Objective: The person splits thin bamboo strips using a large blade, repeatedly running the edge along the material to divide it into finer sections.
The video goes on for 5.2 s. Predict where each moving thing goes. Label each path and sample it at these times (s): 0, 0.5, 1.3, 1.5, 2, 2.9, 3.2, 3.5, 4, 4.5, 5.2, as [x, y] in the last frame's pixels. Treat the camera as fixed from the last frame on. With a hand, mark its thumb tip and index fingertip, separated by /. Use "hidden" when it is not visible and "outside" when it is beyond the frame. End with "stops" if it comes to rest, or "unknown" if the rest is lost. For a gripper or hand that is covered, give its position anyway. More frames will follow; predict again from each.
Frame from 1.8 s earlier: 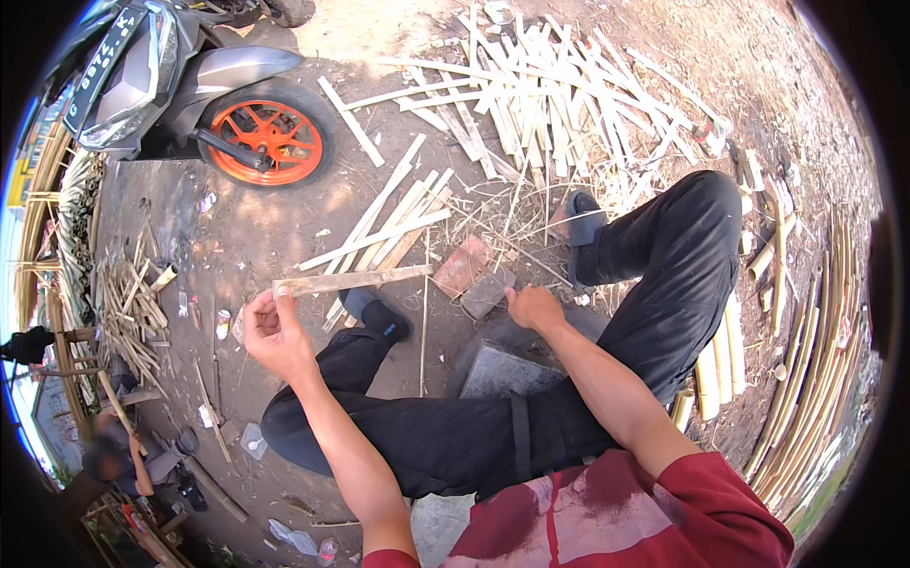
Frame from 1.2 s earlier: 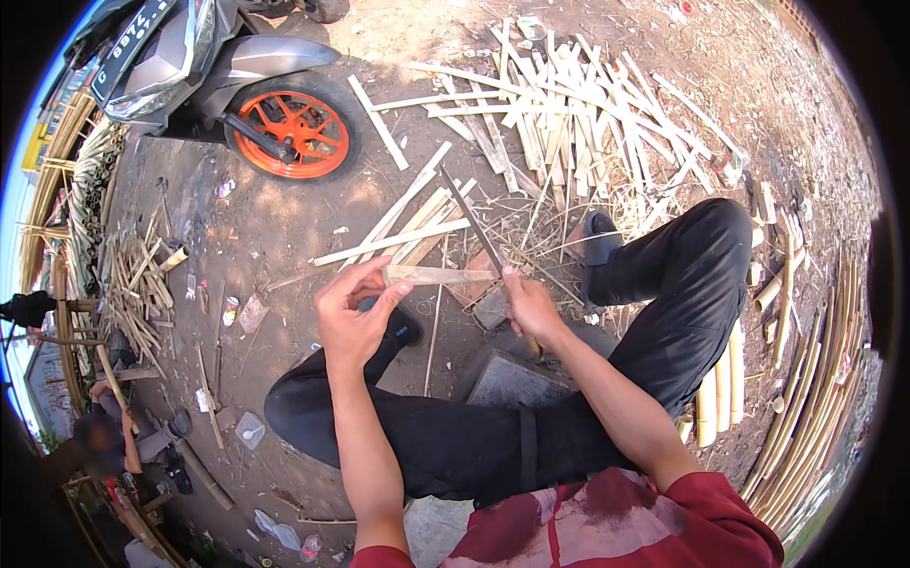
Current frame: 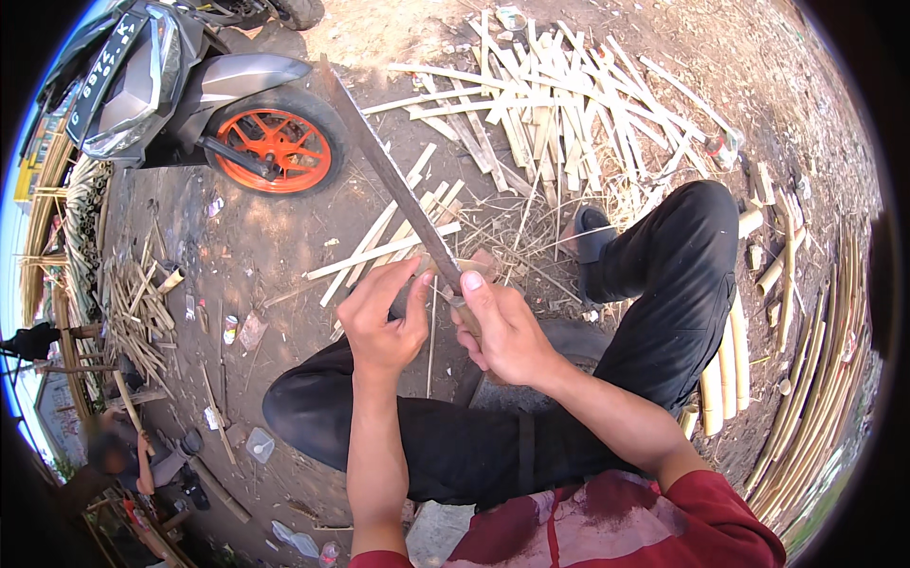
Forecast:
large machete with wooden handle: [405, 202] [420, 216] [512, 291] [509, 263] [597, 111] [641, 118] [643, 117] [627, 110] [498, 207] [450, 226] [424, 241]
flat bamboo strip: [434, 266] [455, 260] [342, 265] [337, 262] [345, 222] stops
flat greyish bamboo strip: [461, 126] [461, 126] [461, 126] [461, 126] [461, 126] [458, 120] [416, 106] [390, 132] [477, 306] [458, 311] [452, 308]
left hand: [424, 273]/[413, 259] [416, 269]/[407, 257] [222, 307]/[224, 306] [249, 337]/[242, 351] [446, 249]/[418, 260] [497, 176]/[480, 182] [406, 151]/[403, 155] [324, 118]/[319, 118] [463, 284]/[454, 271] [473, 319]/[458, 310] [465, 304]/[457, 294]
right hand: [472, 270]/[463, 331] [476, 280]/[475, 318] [519, 297]/[523, 320] [517, 271]/[511, 304] [641, 145]/[612, 187] [684, 152]/[649, 173] [680, 156]/[650, 179] [648, 143]/[623, 182] [558, 302]/[550, 337] [539, 344]/[528, 373] [511, 337]/[516, 354]

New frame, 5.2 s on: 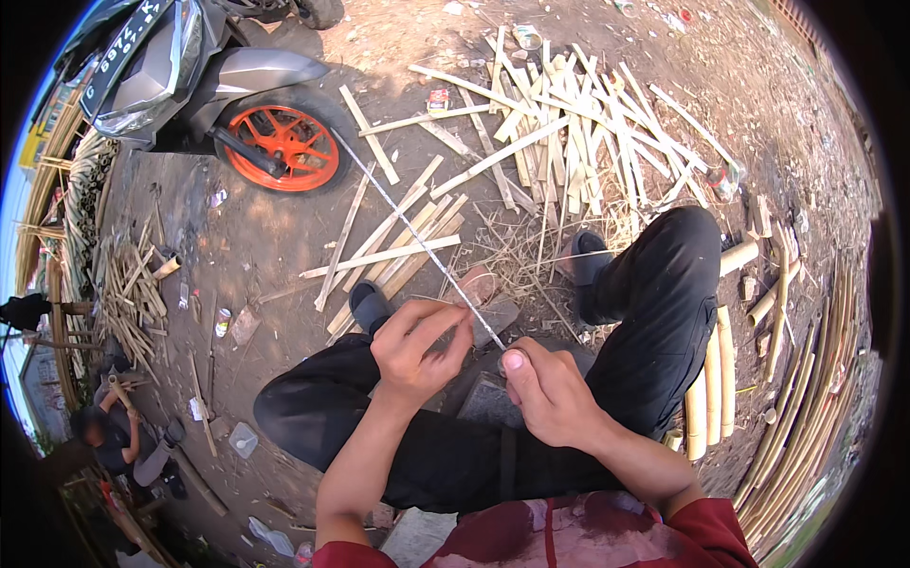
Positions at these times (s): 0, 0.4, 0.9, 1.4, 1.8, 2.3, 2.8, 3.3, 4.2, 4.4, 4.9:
large machete with wooden handle: [431, 256] [434, 248] [501, 283] [477, 280] [486, 240] [466, 287] [429, 273] [478, 300] [473, 292] [467, 287] [442, 271]
flat greyish bamboo strip: [458, 324] [474, 319] [490, 315] [502, 311] [509, 285] [497, 333] [448, 310] [489, 336] [480, 309] [455, 284] [438, 281]
left hand: [466, 319]/[460, 309] [420, 298]/[370, 255] [546, 133]/[605, 45] [461, 214]/[460, 217] [483, 213]/[486, 208] [469, 265]/[470, 254] [415, 248]/[429, 253] [488, 249]/[493, 270] [465, 237]/[482, 264] [413, 219]/[430, 240] [393, 215]/[400, 252]
right hand: [509, 354]/[511, 371] [511, 342]/[526, 367] [532, 315]/[548, 346] [500, 333]/[514, 348] [544, 309]/[560, 306] [483, 341]/[496, 346] [469, 322]/[481, 321] [494, 333]/[502, 325] [477, 339]/[487, 352] [472, 326]/[482, 344] [466, 300]/[477, 329]

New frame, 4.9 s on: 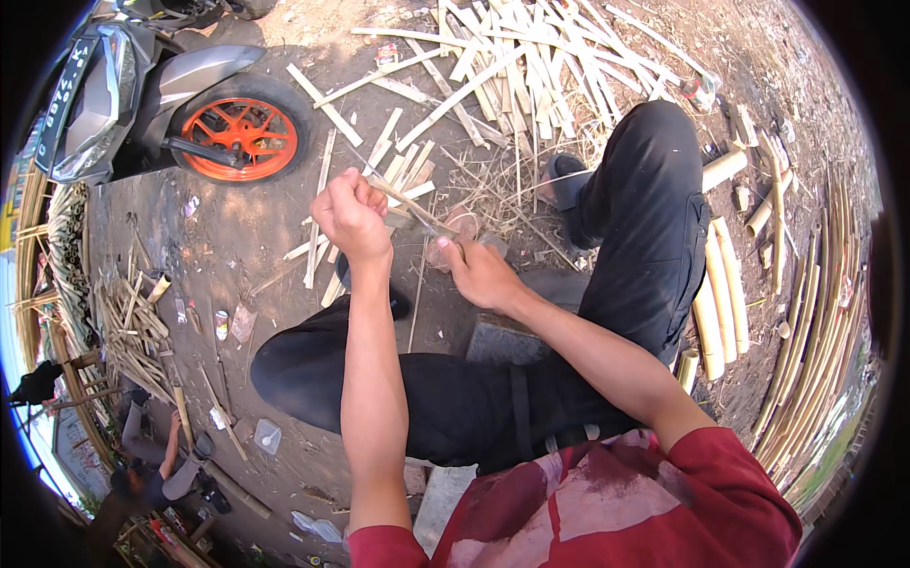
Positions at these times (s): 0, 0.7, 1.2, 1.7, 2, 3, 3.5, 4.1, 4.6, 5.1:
large machete with wooden handle: [415, 216] [438, 218] [460, 226] [458, 199] [384, 152] [430, 85] [499, 254] [465, 230] [435, 228] [329, 166]
flat greyish bamboo strip: [397, 219] [410, 215] [411, 216] [384, 215] [383, 246] [406, 216] [399, 216] [380, 229] [371, 243] [401, 230]
left hand: [344, 166]/[358, 201] [357, 155]/[366, 192] [351, 150]/[370, 170] [326, 185]/[336, 181] [336, 220]/[339, 218] [318, 167]/[334, 184] [304, 174]/[316, 190] [287, 203]/[301, 210] [313, 245]/[305, 233] [355, 233]/[348, 218]
right hand: [445, 240]/[464, 269] [471, 252]/[488, 279] [482, 250]/[501, 263] [474, 224]/[490, 263] [437, 211]/[451, 246] [463, 132]/[472, 197] [504, 254]/[515, 283] [481, 247]/[490, 285] [454, 245]/[467, 281] [402, 237]/[412, 284]

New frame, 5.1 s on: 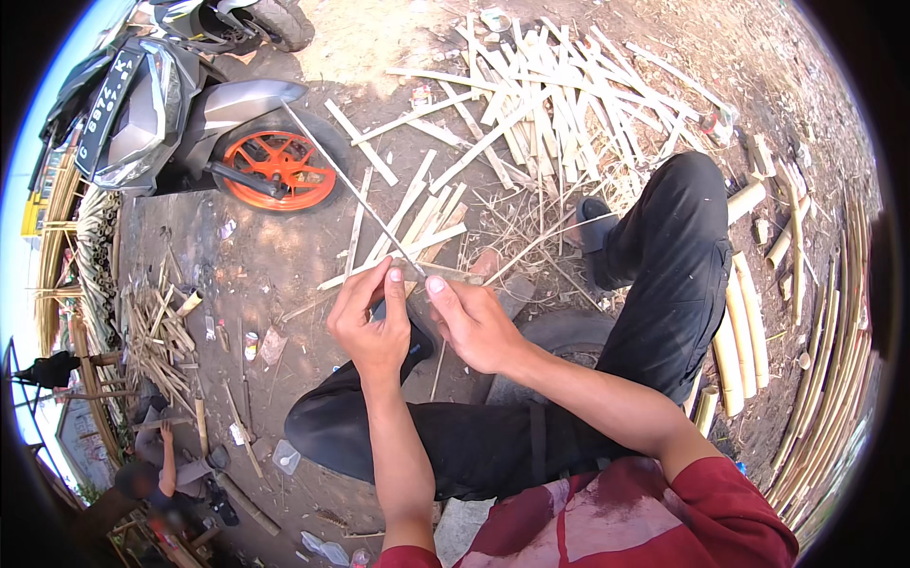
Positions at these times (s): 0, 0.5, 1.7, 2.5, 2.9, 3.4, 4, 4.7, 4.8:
large machete with wooden handle: [370, 210] [369, 214] [380, 227] [381, 236] [376, 235] [387, 228] [444, 254] [456, 290] [464, 294]
flat greyish bamboo strip: [434, 273] [435, 272] [447, 264] [448, 270] [451, 270] [455, 267] [498, 279] [503, 360] [503, 362]
left hand: [392, 273]/[386, 259] [399, 270]/[396, 263] [404, 263]/[406, 257] [408, 269]/[408, 281] [406, 268]/[408, 280] [411, 269]/[411, 276] [433, 185]/[432, 139] [508, 456]/[508, 424] [509, 461]/[518, 441]
right hand: [435, 280]/[441, 322] [438, 292]/[441, 320] [457, 294]/[474, 313] [459, 311]/[484, 322] [459, 309]/[484, 318] [465, 305]/[487, 322] [489, 299]/[517, 332] [469, 349]/[485, 368] [472, 344]/[485, 362]

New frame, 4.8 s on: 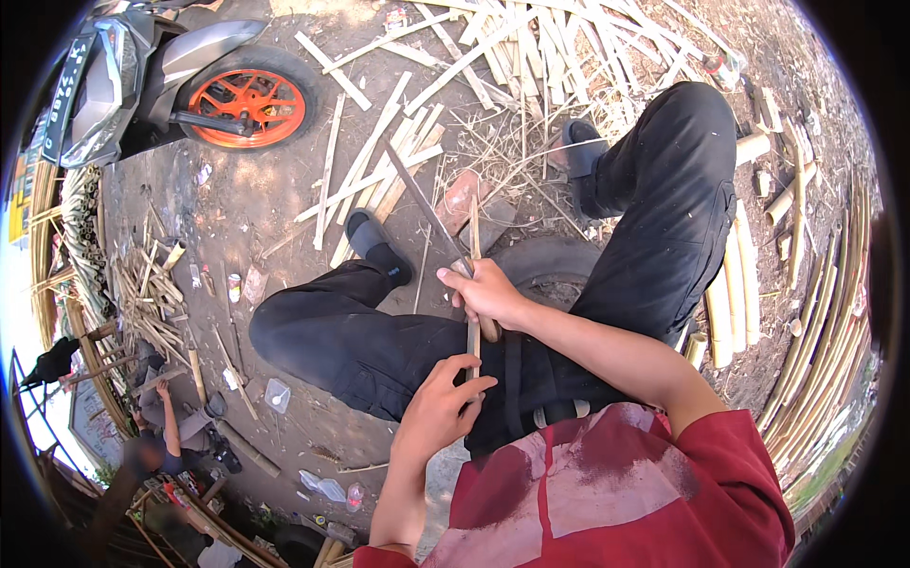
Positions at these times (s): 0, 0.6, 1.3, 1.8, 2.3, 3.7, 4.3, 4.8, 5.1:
large machete with wooden handle: [432, 217] [452, 119] [346, 137] [340, 150] [351, 158] [435, 192] [443, 196] [479, 216] [509, 219]
flat greyish bamboo strip: [473, 291] [420, 196] [412, 187] [409, 187] [410, 187] [383, 191] [383, 199] stops
left hand: [479, 399]/[488, 379] [396, 215]/[391, 188] [381, 195]/[378, 192] [380, 203]/[375, 195] [375, 202]/[374, 199] [350, 195]/[353, 196] [328, 208]/[336, 204] [302, 218]/[315, 241] [299, 212]/[310, 237]
right hand: [441, 271]/[456, 291] [473, 214]/[485, 211] [422, 209]/[434, 246] [435, 213]/[454, 251] [430, 214]/[456, 252] [476, 233]/[496, 267] [475, 227]/[494, 256] [482, 226]/[499, 249] [499, 230]/[515, 255]

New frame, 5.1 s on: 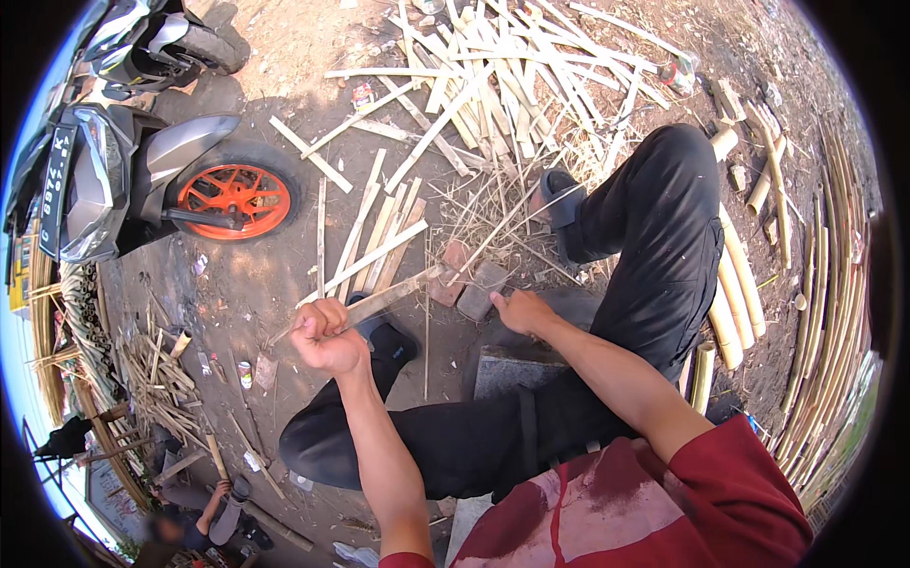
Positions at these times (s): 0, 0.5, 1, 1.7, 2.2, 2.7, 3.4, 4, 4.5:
large machete with wooden handle: [503, 283] [504, 295] [381, 291] [425, 289] [410, 296] [455, 288] [463, 285] [415, 252] [357, 217]
flat greyish bamboo strip: [384, 298] [392, 297] [396, 295] [387, 297] [379, 298] [380, 299] [382, 288] [356, 291] [383, 287]
left hand: [305, 316]/[319, 337] [294, 314]/[308, 334] [307, 317]/[326, 337] [288, 328]/[307, 347] [282, 322]/[301, 341] [282, 312]/[296, 333] [303, 287]/[313, 308] [327, 304]/[321, 287] [375, 289]/[360, 277]
right hand: [495, 296]/[514, 315] [505, 295]/[524, 321] [434, 314]/[458, 340] [455, 313]/[482, 336] [461, 310]/[486, 327] [480, 301]/[501, 316] [484, 295]/[505, 312] [457, 277]/[474, 318] [434, 265]/[455, 316]

